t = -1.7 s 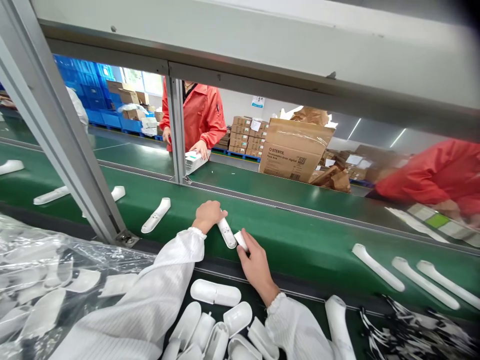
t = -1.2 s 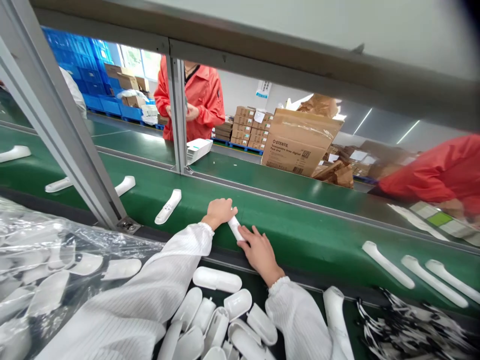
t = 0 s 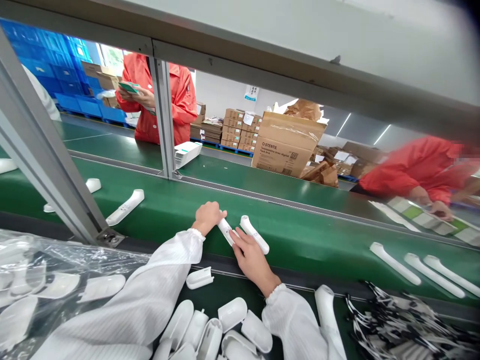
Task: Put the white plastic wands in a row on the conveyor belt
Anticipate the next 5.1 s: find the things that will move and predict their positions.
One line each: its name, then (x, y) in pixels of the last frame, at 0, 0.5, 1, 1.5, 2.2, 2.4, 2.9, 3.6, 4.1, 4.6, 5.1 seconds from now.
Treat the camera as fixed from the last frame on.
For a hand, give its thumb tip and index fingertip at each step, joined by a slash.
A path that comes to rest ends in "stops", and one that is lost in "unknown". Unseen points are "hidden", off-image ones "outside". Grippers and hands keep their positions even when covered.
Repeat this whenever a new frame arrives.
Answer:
white plastic wand: (255, 234) (255, 234) (270, 233) (270, 223) (287, 233) (294, 251) stops
white plastic wand: (226, 231) (230, 234) (272, 246) stops
white plastic wand: (126, 207) (126, 207) (126, 207) (126, 207) (184, 217) (188, 221) (202, 227) (211, 228) (229, 223) stops
white plastic wand: (91, 185) (91, 185) (91, 185) (91, 185) (91, 185) (91, 185) (91, 185) (91, 185) (164, 211) (213, 228) (221, 230)
white battery cover: hidden hidden hidden hidden (258, 326) (258, 326) (240, 244) (225, 236) hidden hidden hidden
white battery cover: (199, 278) (199, 278) (199, 278) (199, 278) (199, 278) (199, 278) (199, 278) (199, 278) (198, 267) (227, 232) (225, 240)
left hand: (225, 213)/(218, 214) (229, 212)/(221, 215) (231, 203)/(224, 212) (241, 201)/(237, 210) (195, 204)/(187, 203) (200, 204)/(192, 205) (209, 206)/(204, 207) (220, 207)/(213, 212) (192, 203)/(188, 204) (215, 209)/(206, 210) (222, 209)/(215, 211)
right hand: (236, 246)/(229, 231) (235, 249)/(233, 234) (272, 238)/(273, 223) (266, 228)/(269, 216) (282, 241)/(279, 239) (262, 316)/(262, 309) (247, 240)/(239, 235) (225, 243)/(219, 232) (199, 261)/(199, 261) (232, 231)/(226, 223) (225, 245)/(219, 235)

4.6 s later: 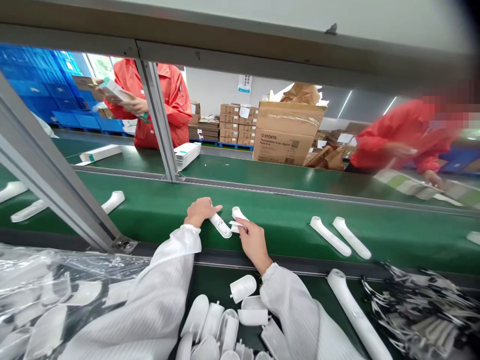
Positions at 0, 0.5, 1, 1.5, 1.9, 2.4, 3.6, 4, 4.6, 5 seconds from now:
white plastic wand: (221, 225) (229, 226) (366, 233) stops
white plastic wand: (113, 202) (113, 202) (113, 202) (113, 202) (113, 202) (113, 202) (113, 202) (175, 212) (240, 222) (245, 229)
white battery cover: (243, 288) (243, 288) (243, 288) (248, 248) (245, 246) (242, 253) (244, 255) (244, 234) (237, 231) hidden
left hand: (221, 206)/(212, 208) (228, 206)/(222, 208) (221, 193)/(216, 207) (222, 196)/(215, 208) (222, 196)/(215, 207) (222, 196)/(215, 207) (209, 192)/(199, 186) unknown
right hand: (241, 226)/(234, 219) (235, 240)/(228, 231) (236, 289)/(232, 270) (254, 247)/(240, 241) (247, 256)/(233, 243) (239, 261)/(232, 246) (240, 262)/(233, 248) (240, 239)/(237, 224) (230, 239)/(231, 227) (248, 242)/(243, 235)

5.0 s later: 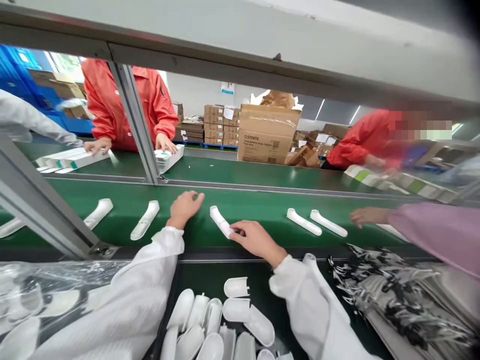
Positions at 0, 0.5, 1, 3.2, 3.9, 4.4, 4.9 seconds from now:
white plastic wand: (221, 222) (317, 225) stops
white plastic wand: (145, 220) (169, 216) (208, 225) (281, 223) stops
white plastic wand: (97, 213) (97, 213) (97, 213) (222, 217) (239, 219) stops
white plastic wand: hidden hidden (78, 200) (78, 200) (78, 200) (180, 217) (187, 223)
white battery cover: (236, 287) (223, 270) (219, 226) hidden hidden hidden hidden
white battery cover: hidden hidden hidden hidden (261, 326) (236, 256) hidden
left hand: (202, 194)/(198, 197) (176, 204)/(169, 202) (207, 207)/(202, 207) (210, 202)/(201, 206) (165, 198)/(152, 197) (181, 202)/(175, 200) (189, 204)/(186, 205)
right hand: (230, 237)/(226, 232) (224, 261)/(212, 264) (223, 232)/(216, 223) (217, 237)/(215, 228) (250, 313)/(241, 296) (229, 244)/(220, 237) unknown

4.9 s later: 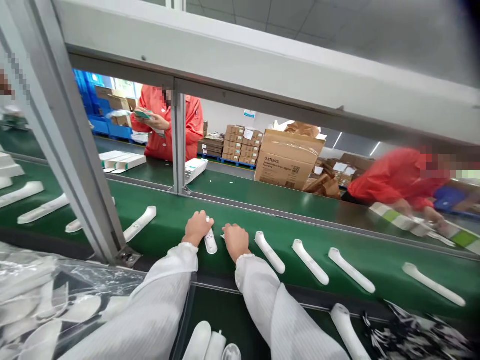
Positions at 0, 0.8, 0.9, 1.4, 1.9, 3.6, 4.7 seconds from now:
white plastic wand: (210, 240) (224, 239) (228, 241) (238, 245) (290, 259) stops
white plastic wand: (348, 332) (348, 332) (348, 332) (344, 327) (273, 242) (338, 273) (338, 273)
white plastic wand: (140, 223) (140, 223) (140, 223) (140, 223) (140, 223) (234, 242) (251, 254)
left hand: (210, 219)/(206, 219) (225, 221)/(219, 222) (227, 221)/(220, 222) (231, 219)/(226, 219) (225, 217)/(225, 219) (227, 221)/(219, 222) (229, 211)/(217, 206)

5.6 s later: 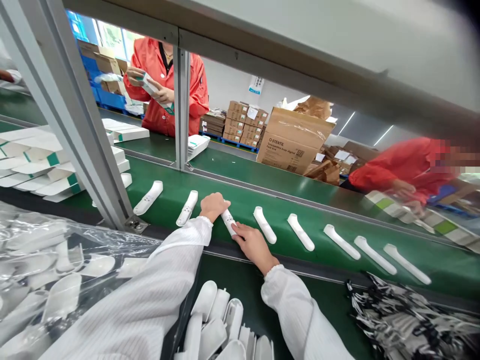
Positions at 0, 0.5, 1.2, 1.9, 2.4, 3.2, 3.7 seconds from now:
white plastic wand: (229, 222) (248, 218) stops
white plastic wand: (187, 208) (210, 211) (222, 211) (233, 219) (244, 221) (264, 228) (264, 228)
white plastic wand: (149, 198) (149, 198) (149, 198) (149, 198) (149, 198) (223, 219) (230, 217)
white battery cover: hidden outside (276, 323) (245, 224) (248, 228) hidden hidden
left hand: (227, 202)/(220, 202) (218, 190)/(206, 188) (216, 197)/(209, 200) (235, 202)/(228, 203) (246, 204)/(236, 202) (225, 200)/(219, 199) (234, 193)/(227, 185)
right hand: (233, 234)/(228, 224) (269, 328)/(262, 313) (268, 303)/(261, 304) (250, 231)/(244, 218) (247, 232)/(246, 219) (231, 227)/(224, 217) (234, 228)/(231, 215)

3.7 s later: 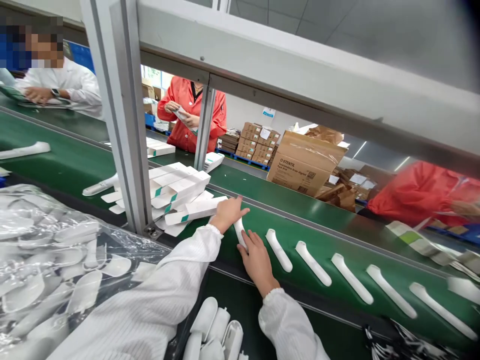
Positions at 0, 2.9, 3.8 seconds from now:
white plastic wand: (240, 232) (301, 250) (301, 250)
left hand: (245, 209)/(238, 200) (267, 224)/(261, 223) (264, 227)/(260, 224)
right hand: (242, 244)/(240, 231) outside (269, 271)/(265, 278)

